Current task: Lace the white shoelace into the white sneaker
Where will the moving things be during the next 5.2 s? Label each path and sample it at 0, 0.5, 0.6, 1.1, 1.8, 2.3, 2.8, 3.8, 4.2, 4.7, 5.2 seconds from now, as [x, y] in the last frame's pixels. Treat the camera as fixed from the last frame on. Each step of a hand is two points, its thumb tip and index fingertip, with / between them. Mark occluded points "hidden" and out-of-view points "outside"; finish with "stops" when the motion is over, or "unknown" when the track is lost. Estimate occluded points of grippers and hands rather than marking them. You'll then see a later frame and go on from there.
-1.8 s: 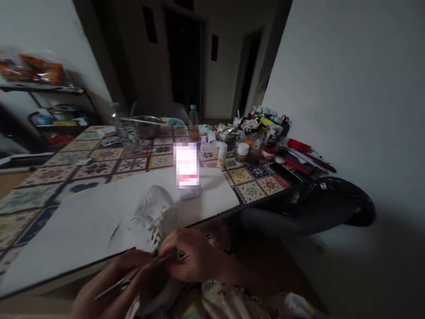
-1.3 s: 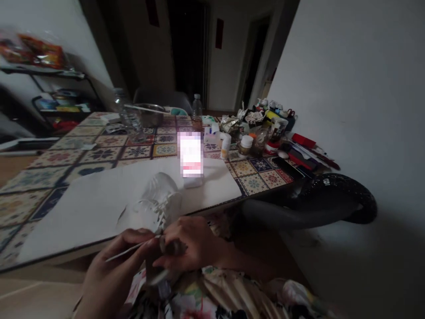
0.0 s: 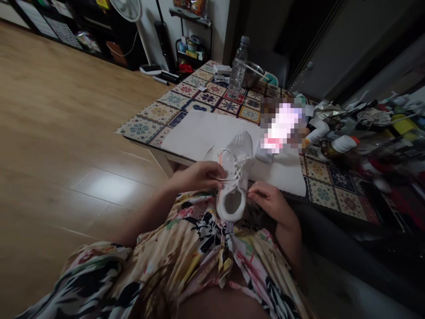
left hand: [223, 187]/[223, 182] [220, 186]/[218, 187] [218, 187]/[216, 188] [218, 198]/[215, 197] [238, 189]/[239, 184] [237, 187]/[233, 187] [238, 185]/[232, 184] [235, 184]/[231, 183] [239, 186]/[234, 186] [238, 184]/[234, 184] [233, 172]/[229, 175]
right hand: [248, 192]/[249, 199] [250, 197]/[250, 202] [251, 199]/[250, 203] [250, 201]/[244, 203] [237, 191]/[239, 190] [239, 188]/[239, 184] [236, 192]/[238, 189] [235, 191]/[236, 186] [237, 188]/[238, 190] [236, 192]/[239, 191] [235, 201]/[237, 208]

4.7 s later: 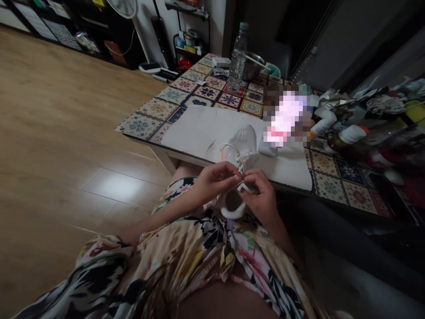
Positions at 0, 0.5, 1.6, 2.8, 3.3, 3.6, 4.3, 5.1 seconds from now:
white shoelace: [242, 181] [238, 178] [239, 189] [244, 184] [243, 192] [245, 191] [243, 193] [240, 184]
left hand: [240, 179]/[236, 179] [234, 167]/[230, 170] [237, 189]/[236, 189] [216, 196]/[215, 197] [246, 202]/[238, 200] [245, 209]/[244, 211] [244, 198]/[241, 198] [212, 152]/[207, 155]
right hand: [238, 187]/[241, 186] [238, 197]/[240, 204] [244, 192]/[241, 188] [304, 181]/[297, 186] [246, 199]/[242, 202] [250, 193]/[255, 195] [243, 205]/[236, 205] [280, 201]/[278, 205]

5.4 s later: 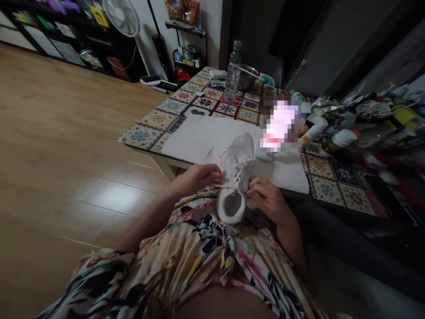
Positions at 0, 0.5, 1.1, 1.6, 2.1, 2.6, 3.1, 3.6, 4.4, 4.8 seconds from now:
left hand: [223, 177]/[220, 181] [215, 187]/[212, 191] [235, 189]/[232, 194] [236, 191]/[235, 190] [237, 190]/[233, 190] [236, 188]/[235, 190] [237, 190]/[235, 190] [237, 190]/[235, 189] [237, 172]/[229, 165] [231, 181]/[227, 172]
right hand: [247, 193]/[253, 202] [255, 202]/[256, 206] [246, 189]/[244, 190] [237, 193]/[238, 192] [244, 189]/[245, 186] [241, 190]/[238, 192] [240, 193]/[237, 192] [240, 193]/[234, 196] [238, 204]/[236, 211] [239, 195]/[238, 191]

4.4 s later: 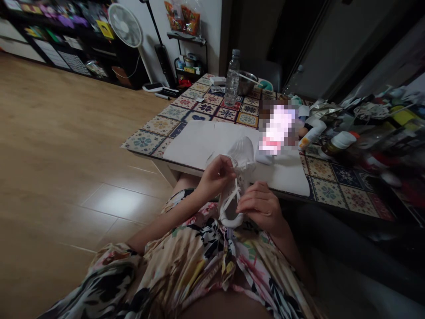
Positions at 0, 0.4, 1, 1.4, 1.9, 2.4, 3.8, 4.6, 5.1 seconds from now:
white shoelace: [236, 187] [236, 190] [236, 197] [237, 198] [239, 194] [243, 206] [241, 200] [237, 191] [238, 190]
left hand: [238, 175]/[230, 169] [232, 185]/[228, 175] [237, 199]/[234, 197] [236, 200]/[233, 200] [183, 215]/[181, 213] [245, 208]/[249, 199] [243, 203]/[240, 201] [204, 153]/[198, 161] [221, 191]/[218, 196]
right hand: [239, 207]/[237, 215] [240, 198]/[239, 195] [249, 208]/[243, 208] [241, 202]/[238, 201] [284, 227]/[276, 231] [248, 203]/[246, 205] [247, 210]/[235, 211] [283, 210]/[279, 214] [249, 198]/[248, 198]

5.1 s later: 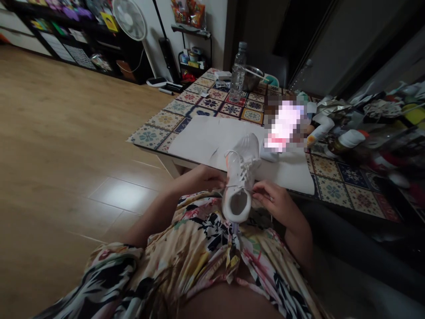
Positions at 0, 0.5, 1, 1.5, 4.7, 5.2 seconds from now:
left hand: [225, 187]/[221, 191] [233, 184]/[230, 187] [246, 193]/[245, 182] [244, 191]/[241, 192] unknown
right hand: [253, 195]/[252, 194] [264, 199]/[259, 201] [246, 190]/[247, 189] [252, 186]/[252, 188] [242, 197]/[242, 196] [242, 194]/[243, 198]

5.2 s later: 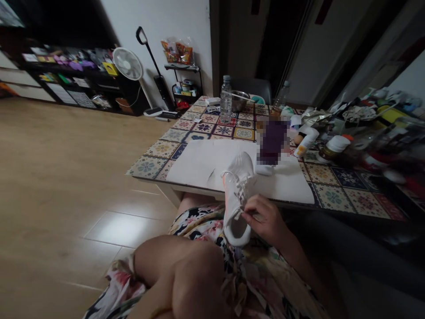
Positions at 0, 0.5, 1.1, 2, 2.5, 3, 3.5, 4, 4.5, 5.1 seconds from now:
white shoelace: [240, 206] [242, 200] [239, 216] [247, 205] [254, 219] [251, 216] [246, 210] [246, 212] [241, 205] [241, 207]
right hand: [243, 214]/[245, 218] [256, 243]/[257, 248] [242, 214]/[239, 215] [267, 198]/[261, 204] [254, 212]/[253, 224] [257, 211]/[255, 221] [249, 218]/[247, 220] [262, 220]/[260, 221] [283, 208]/[285, 218] [259, 219]/[259, 222]

